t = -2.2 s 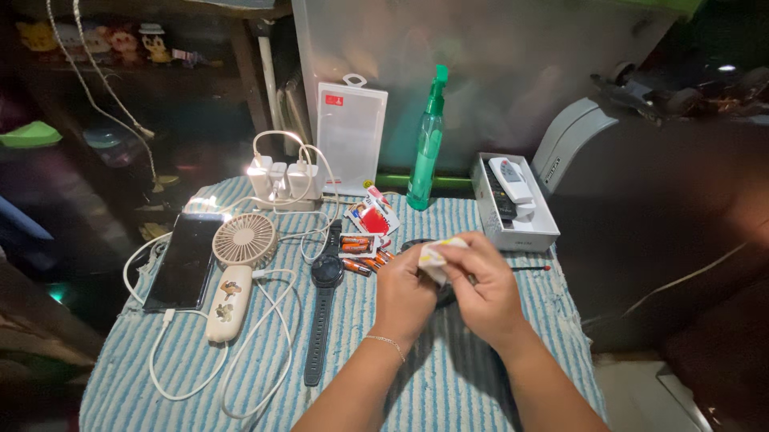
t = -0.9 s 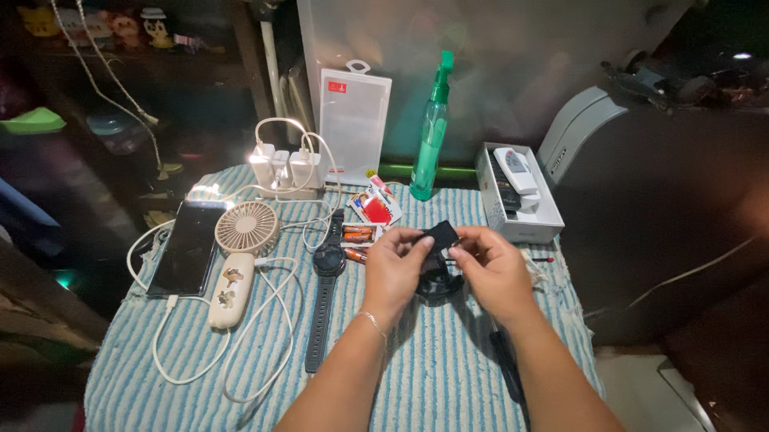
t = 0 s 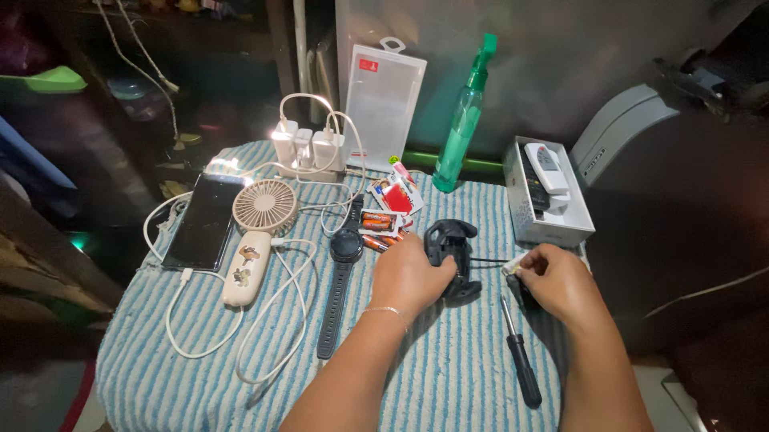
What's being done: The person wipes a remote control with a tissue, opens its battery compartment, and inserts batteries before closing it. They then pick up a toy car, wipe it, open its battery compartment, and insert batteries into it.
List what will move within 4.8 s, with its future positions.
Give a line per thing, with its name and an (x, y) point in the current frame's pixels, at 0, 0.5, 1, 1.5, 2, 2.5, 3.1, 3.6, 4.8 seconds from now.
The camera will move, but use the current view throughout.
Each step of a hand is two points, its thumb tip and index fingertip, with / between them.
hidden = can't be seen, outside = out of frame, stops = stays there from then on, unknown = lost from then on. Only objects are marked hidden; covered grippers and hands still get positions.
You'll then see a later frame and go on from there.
black toy remote control with antenna: (451, 259) (452, 225) (483, 232) (448, 215) (429, 206) (458, 225) (453, 222) (453, 221) (477, 233)
white and yellow tissue: (517, 263) (508, 256) (547, 268) stops
orange AA battery: hidden hidden (411, 236) (456, 231) (516, 224) (518, 216) (475, 222) (451, 230) (466, 232)
left hand: (449, 261)/(417, 258) (454, 228)/(435, 220) (464, 229)/(467, 225) (438, 212)/(438, 195) (412, 211)/(410, 186) (420, 216)/(447, 207) (414, 211)/(443, 203) (418, 213)/(449, 204) (439, 221)/(463, 204)
right hand: (519, 272)/(527, 266) (514, 264)/(519, 258) (455, 241)/(446, 232) (465, 217)/(452, 217) (532, 229)/(523, 223) (543, 216)/(534, 202) (491, 230)/(493, 215) (454, 252)/(460, 243) (461, 253)/(476, 239)

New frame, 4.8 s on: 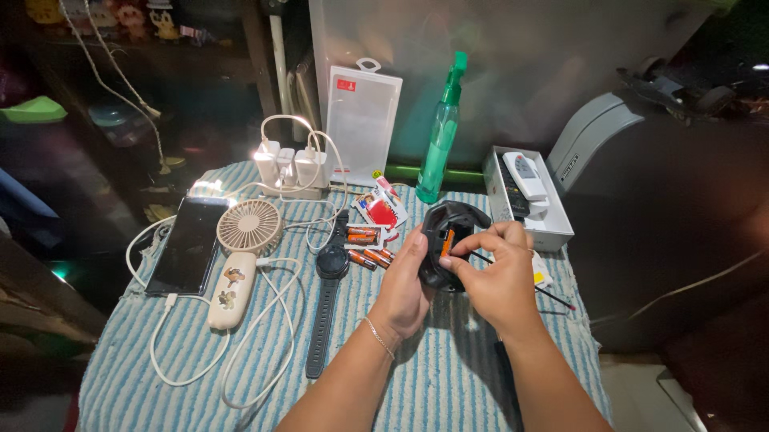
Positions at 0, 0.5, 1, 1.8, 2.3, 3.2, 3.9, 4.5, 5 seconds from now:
black toy remote control with antenna: (452, 245) (429, 236) (362, 210) (358, 205) (396, 221) (436, 246) (429, 243) (422, 236) (380, 222)
orange AA battery: (447, 244) (424, 230) (356, 212) (352, 206) (394, 222) (431, 244) (425, 243) (417, 232) (375, 221)
orange AA battery: (387, 254) (387, 254) (387, 254) (422, 253) (452, 224) (452, 238) (436, 245) (429, 235) (388, 216)
left hand: (419, 234)/(443, 217) (428, 238)/(423, 218) (338, 208)/(356, 193) (320, 208)/(355, 191) (381, 220)/(392, 195) (420, 234)/(436, 221) (405, 228)/(426, 219) (421, 236)/(419, 218) (388, 220)/(382, 212)
right hand: (443, 264)/(457, 250) (466, 253)/(459, 239) (421, 279)/(420, 268) (436, 262)/(431, 257) (467, 241)/(462, 208) (459, 235)/(463, 226) (460, 248)/(446, 232) (449, 249)/(457, 233) (530, 224)/(529, 217)

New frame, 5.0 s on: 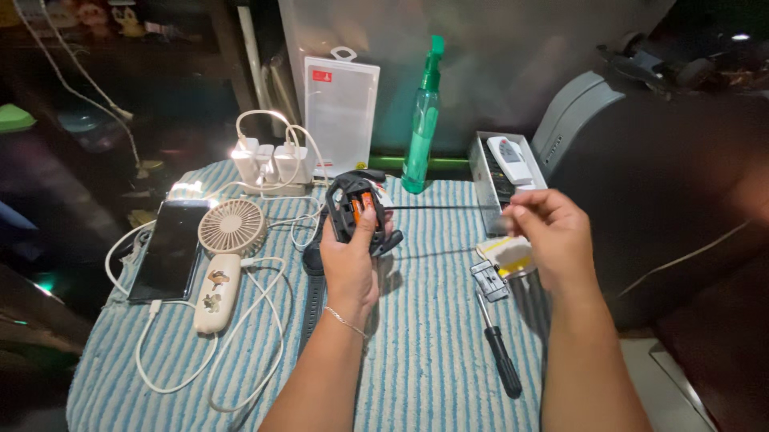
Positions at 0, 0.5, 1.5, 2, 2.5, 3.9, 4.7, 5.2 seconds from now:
black toy remote control with antenna: (362, 212) (370, 210) (379, 215) (379, 210) (415, 241) (419, 246) (421, 231) (459, 195)
black battery cover: (489, 281) (487, 279) (418, 202) (445, 200) (437, 209) (410, 247) (415, 238) hidden
orange AA battery: (357, 211) (366, 210) (375, 215) (372, 207) (412, 238) hidden hidden hidden
orange AA battery: (369, 205) (377, 205) (385, 212) (383, 212) (418, 249) hidden hidden hidden
left hand: (369, 209)/(363, 202) (334, 214)/(368, 196) (344, 209)/(366, 189) (327, 200)/(361, 186) (369, 208)/(406, 219) (386, 215)/(415, 224) (414, 241)/(411, 220) (354, 199)/(417, 212)
right hand: (515, 205)/(513, 198) (489, 288)/(492, 259) (438, 212)/(440, 178) (462, 196)/(462, 167) (462, 209)/(444, 187) (431, 237)/(429, 220) (439, 222)/(431, 211) (477, 228)/(491, 190)

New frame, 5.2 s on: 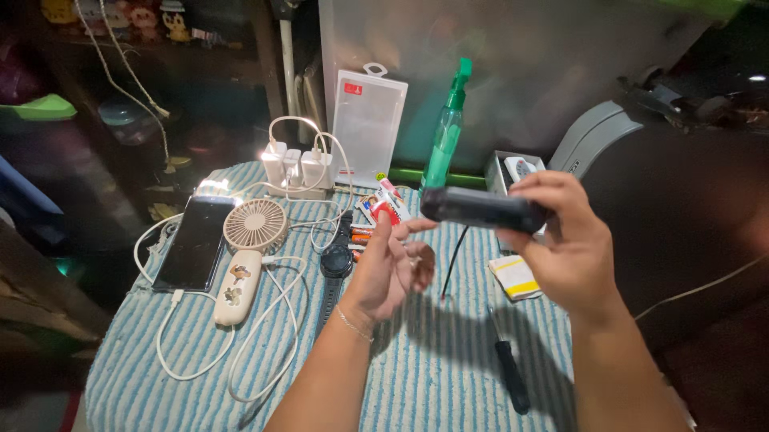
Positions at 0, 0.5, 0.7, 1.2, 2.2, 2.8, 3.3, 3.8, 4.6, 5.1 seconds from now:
black toy remote control with antenna: (483, 209) (450, 249) (455, 254) (450, 250) (452, 255) (453, 254) (454, 256) (453, 260) stops
left hand: (378, 206)/(437, 223) (435, 251)/(425, 212) (438, 248)/(429, 217) (434, 244)/(427, 218) (432, 242)/(432, 221) (439, 248)/(433, 222) (440, 253)/(432, 219) (440, 244)/(436, 222) stops
right hand: (497, 241)/(514, 206) (495, 261)/(487, 209) (475, 251)/(470, 216) (474, 250)/(470, 221) (480, 250)/(471, 221) (480, 252)/(471, 219) (482, 250)/(473, 220) (463, 257)/(469, 225) (481, 255)/(467, 226) (478, 256)/(466, 226)

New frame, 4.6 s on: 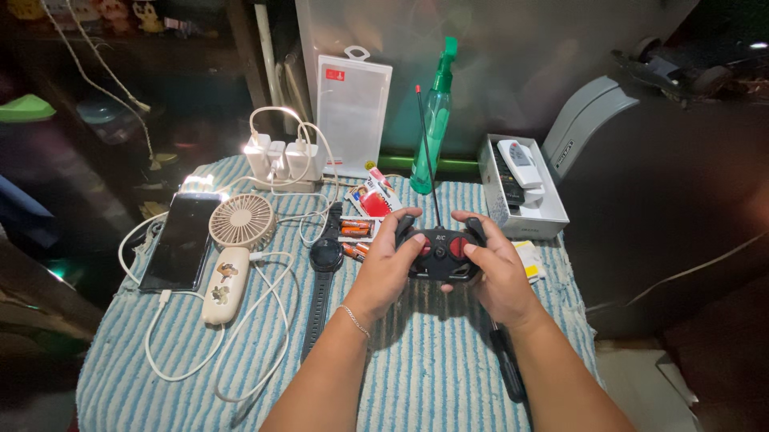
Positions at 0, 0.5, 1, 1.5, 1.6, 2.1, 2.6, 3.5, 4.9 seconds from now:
left hand: (422, 239)/(420, 213) (422, 238)/(419, 211) (380, 212)/(422, 212) (407, 222)/(420, 214) (399, 218)/(419, 216) (394, 220)/(415, 209) (424, 250)/(422, 211) (430, 250)/(422, 210) (424, 239)/(410, 205)
right hand: (469, 247)/(455, 216) (467, 247)/(454, 217) (484, 230)/(459, 214) (489, 225)/(460, 213) (489, 225)/(461, 212) (471, 240)/(460, 213) (475, 244)/(466, 208) (503, 227)/(465, 210) (498, 227)/(458, 213)

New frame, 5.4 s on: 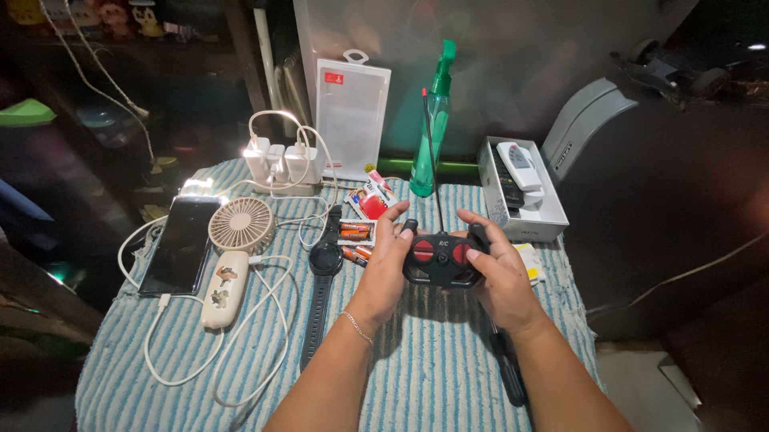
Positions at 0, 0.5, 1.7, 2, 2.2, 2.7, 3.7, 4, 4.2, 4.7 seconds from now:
black toy remote control with antenna: (442, 257) (444, 258) (446, 258) (446, 258) (448, 258) (448, 258) (442, 258) (437, 260) (439, 261) (439, 276)
left hand: (405, 232)/(410, 204) (402, 232)/(408, 202) (414, 228)/(406, 201) (431, 255)/(407, 201) (432, 257)/(411, 202) (430, 253)/(409, 201) (425, 242)/(412, 208) (406, 225)/(416, 221) (414, 228)/(424, 234) (414, 231)/(424, 251)
right hand: (471, 252)/(459, 215) (472, 246)/(459, 216) (488, 236)/(458, 218) (493, 236)/(460, 217) (499, 230)/(461, 215) (495, 234)/(460, 219) (486, 231)/(457, 217) (482, 233)/(453, 222) (483, 233)/(458, 222) (451, 254)/(450, 252)

